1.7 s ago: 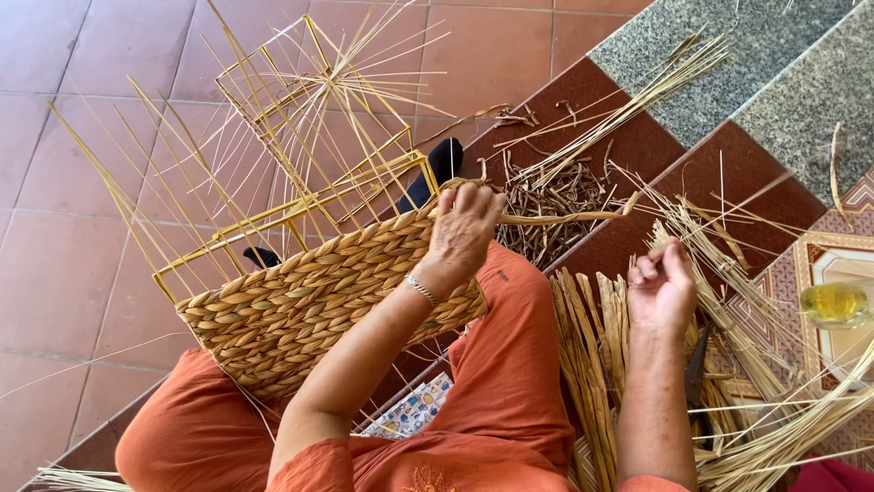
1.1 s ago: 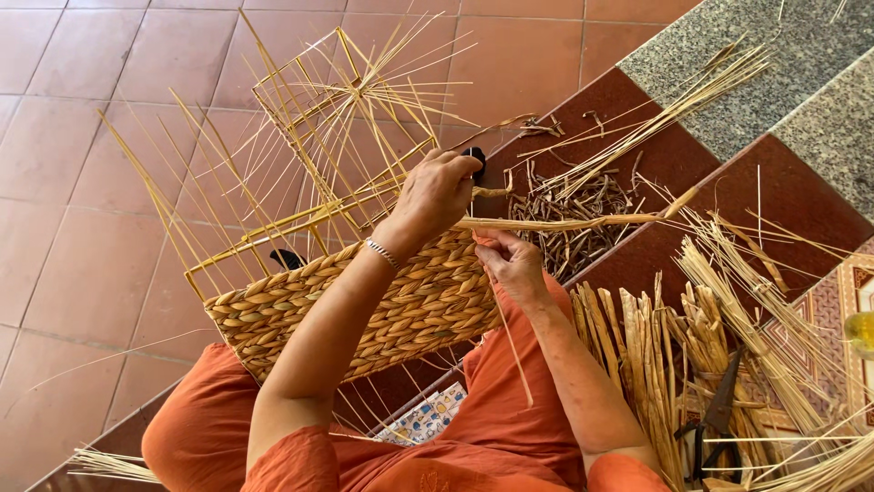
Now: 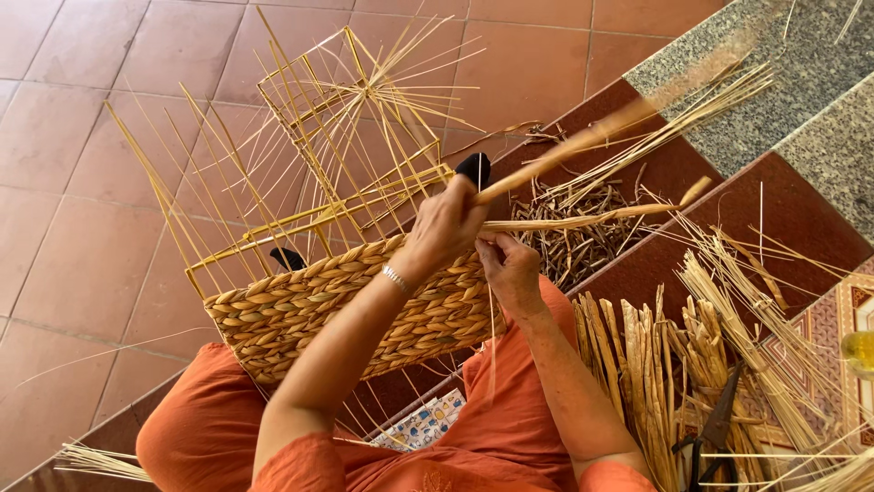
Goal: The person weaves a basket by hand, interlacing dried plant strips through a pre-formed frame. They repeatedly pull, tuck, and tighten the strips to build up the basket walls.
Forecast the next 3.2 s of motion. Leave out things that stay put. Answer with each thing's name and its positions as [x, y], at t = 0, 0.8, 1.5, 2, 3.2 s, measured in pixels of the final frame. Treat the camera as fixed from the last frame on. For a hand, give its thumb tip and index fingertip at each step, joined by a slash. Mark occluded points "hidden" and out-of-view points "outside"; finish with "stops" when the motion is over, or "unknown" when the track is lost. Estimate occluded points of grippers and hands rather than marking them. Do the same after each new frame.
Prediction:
woven rectangular basket with yellow wire frame: [352, 298] [338, 305] stops
dried plant strip with bent tip: [594, 219] [445, 145] [430, 147] [442, 148] [303, 275]
long dried plant strip: [601, 131] [444, 231] [331, 365] [389, 376] [300, 291]
left hand: [477, 204]/[466, 203] [444, 252]/[436, 245] [442, 207]/[429, 193] [447, 227]/[437, 209] [411, 267]/[420, 266]
right hand: [478, 245]/[478, 237] [460, 199]/[465, 190] [448, 208]/[441, 217] [459, 206]/[458, 212] [445, 217]/[441, 201]

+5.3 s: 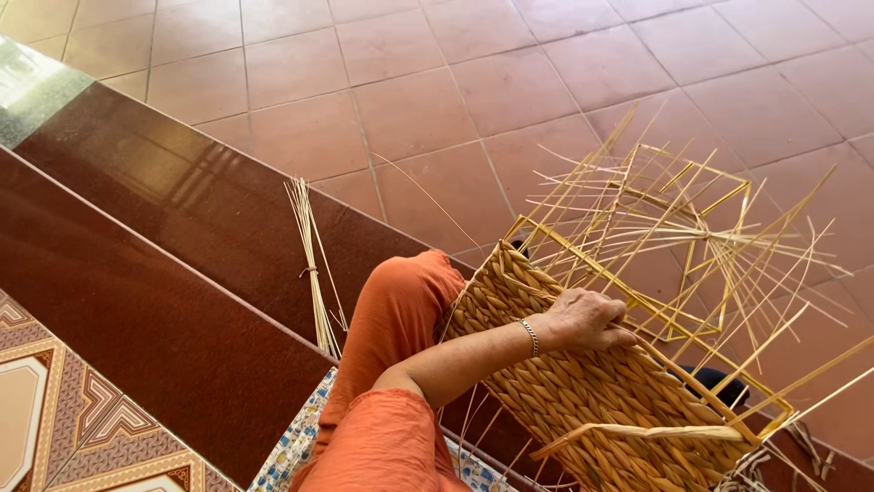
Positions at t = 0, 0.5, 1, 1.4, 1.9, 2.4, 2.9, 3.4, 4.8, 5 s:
woven rectangular basket with yellow wire frame: [601, 376] [603, 370] [585, 367] [585, 347] [575, 341] [576, 328] [566, 323] [569, 325] [564, 327] [570, 324]
dried plant strip with bent tip: [635, 432] [635, 432] [635, 432] [635, 432] [664, 375] [658, 376] [658, 371] [688, 289] [544, 288] hidden
long tan dried plant strip: hidden hidden hidden [635, 484] [549, 274] [557, 274] [533, 269] [531, 270] [490, 252] [534, 247]
left hand: [634, 344]/[610, 325] [635, 340]/[610, 326] [617, 326]/[603, 315] [674, 395]/[685, 391] [514, 94]/[526, 94] [685, 341]/[686, 338] [683, 378]/[703, 365] [673, 336]/[681, 324] [606, 332]/[604, 329] [632, 305]/[639, 304]

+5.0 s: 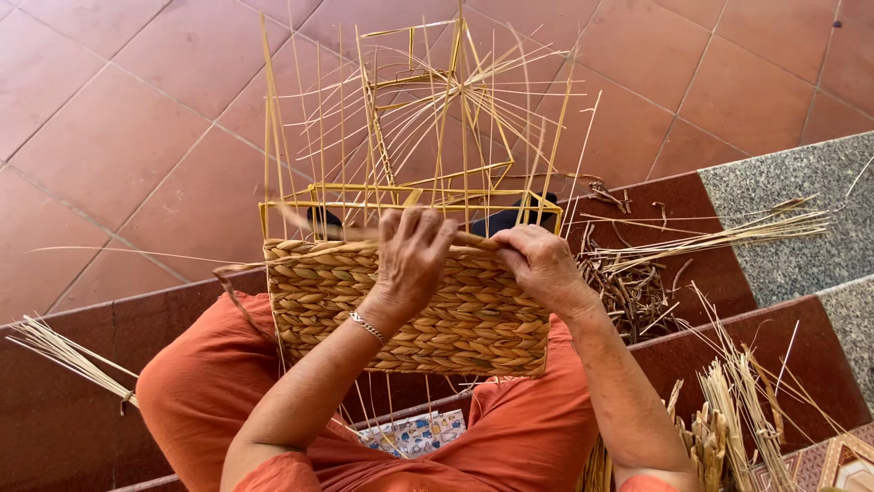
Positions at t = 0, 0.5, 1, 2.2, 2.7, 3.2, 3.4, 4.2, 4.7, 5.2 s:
woven rectangular basket with yellow wire frame: [407, 294] [410, 302] [411, 300] [409, 298] [411, 304] [428, 304] [425, 304] [443, 305] [436, 302] [428, 295]
long tan dried plant strip: [321, 251] [358, 253] [362, 276] hidden hidden hidden hidden hidden hidden hidden
brown dried plant strip: hidden hidden hidden hidden hidden hidden hidden [637, 389] [553, 394] [295, 268]
left hand: [445, 236]/[450, 231] [489, 230]/[473, 227] [461, 252]/[475, 258] [441, 248]/[446, 237] [472, 258]/[476, 258] [430, 255]/[425, 250] [428, 255]/[424, 250] [426, 250]/[425, 246] [547, 317]/[559, 302] [29, 92]/[21, 73]
right hand: [498, 252]/[495, 241] [509, 247]/[504, 242] [500, 238]/[501, 233] [482, 255]/[479, 247] [486, 244]/[487, 240] [493, 241]/[496, 246] [516, 260]/[516, 245] [637, 384]/[636, 385] [553, 328]/[542, 319] [505, 234]/[508, 220]

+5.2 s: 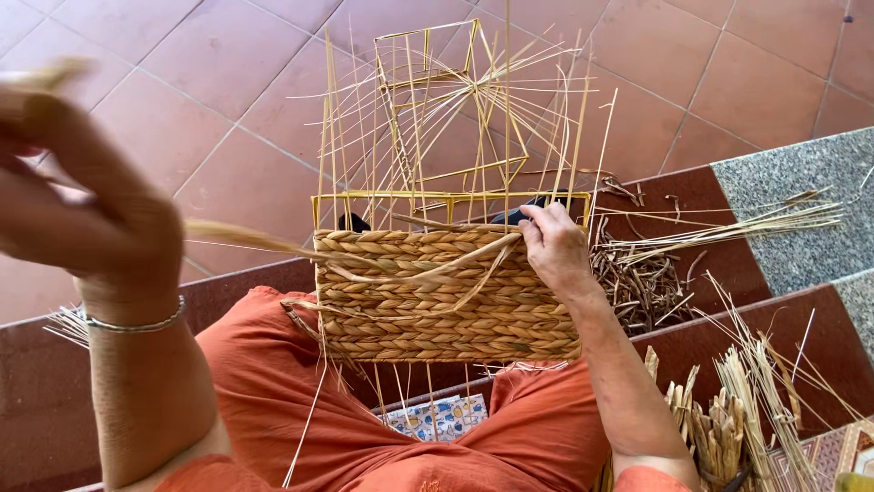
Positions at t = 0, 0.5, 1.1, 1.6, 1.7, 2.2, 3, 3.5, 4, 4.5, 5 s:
woven rectangular basket with yellow wire frame: [448, 283] [416, 269] [420, 273] [430, 277] [429, 277] [434, 278] [433, 280] [438, 285] [437, 283] stops
brown dried plant strip: [321, 257] [364, 224] [370, 236] [361, 236] [343, 236] [360, 239] hidden hidden hidden hidden hidden
left hand: [78, 83]/[70, 65] [471, 221]/[465, 214] [491, 244]/[479, 234] [425, 239]/[422, 239] [429, 214]/[419, 213] [470, 219]/[465, 227] [444, 227]/[444, 196] [406, 243]/[415, 235] [407, 261]/[410, 259] [443, 234]/[447, 223] [428, 229]/[443, 236]
right hand: [519, 224]/[521, 211] [495, 230]/[496, 223] [497, 221]/[503, 216] [487, 236]/[480, 222] [484, 237]/[480, 225] [490, 225]/[486, 224] [478, 233]/[476, 231] [480, 221]/[486, 224] [471, 221]/[462, 214] [470, 230]/[468, 225] [467, 221]/[465, 215]

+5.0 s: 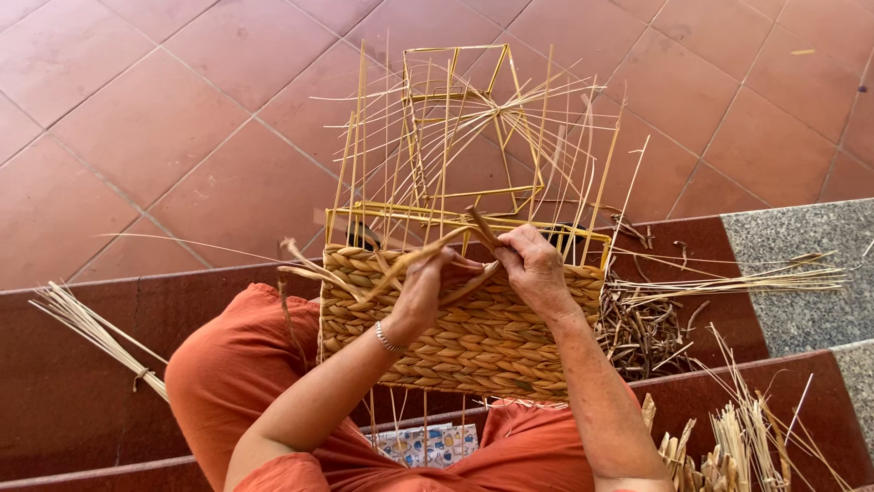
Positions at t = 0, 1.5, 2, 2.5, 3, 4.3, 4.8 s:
left hand: [458, 253]/[471, 262] [438, 259]/[436, 236] [446, 292]/[440, 269] [392, 288]/[373, 294] [297, 242]/[285, 249] [371, 270]/[380, 254] [466, 254]/[464, 255]
right hand: [497, 250]/[495, 243] [484, 256]/[487, 253] [488, 244]/[503, 225] [479, 279]/[473, 260] [472, 258]/[477, 254] [481, 242]/[486, 241] [484, 248]/[486, 245]

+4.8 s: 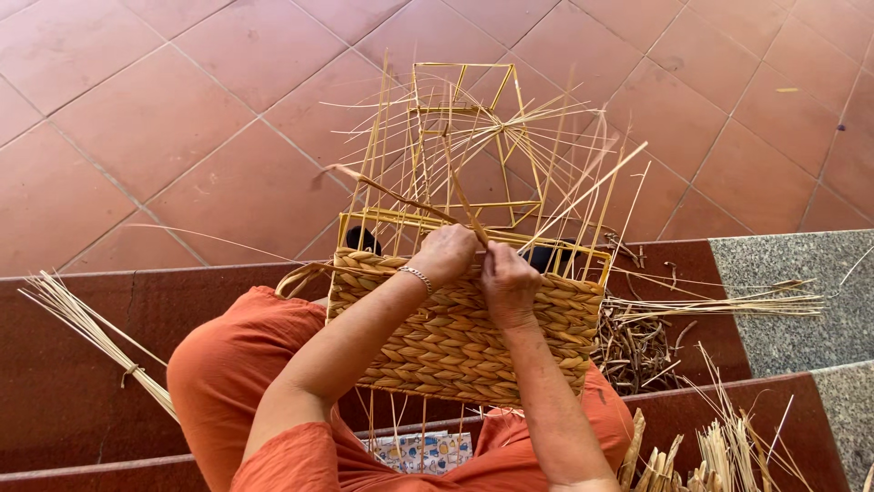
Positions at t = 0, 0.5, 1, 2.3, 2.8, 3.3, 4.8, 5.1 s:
left hand: [469, 253]/[467, 253] [463, 250]/[468, 251] [467, 254]/[462, 256] [446, 242]/[441, 243] [437, 263]/[429, 253] [401, 239]/[401, 243] [389, 250]/[389, 256] [366, 225]/[387, 247]
right hand: [489, 247]/[491, 244] [467, 269]/[470, 267] [481, 249]/[485, 212] [490, 240]/[492, 236] [547, 249]/[556, 227] [608, 275]/[591, 284] [597, 275]/[594, 279] [598, 275]/[593, 279]

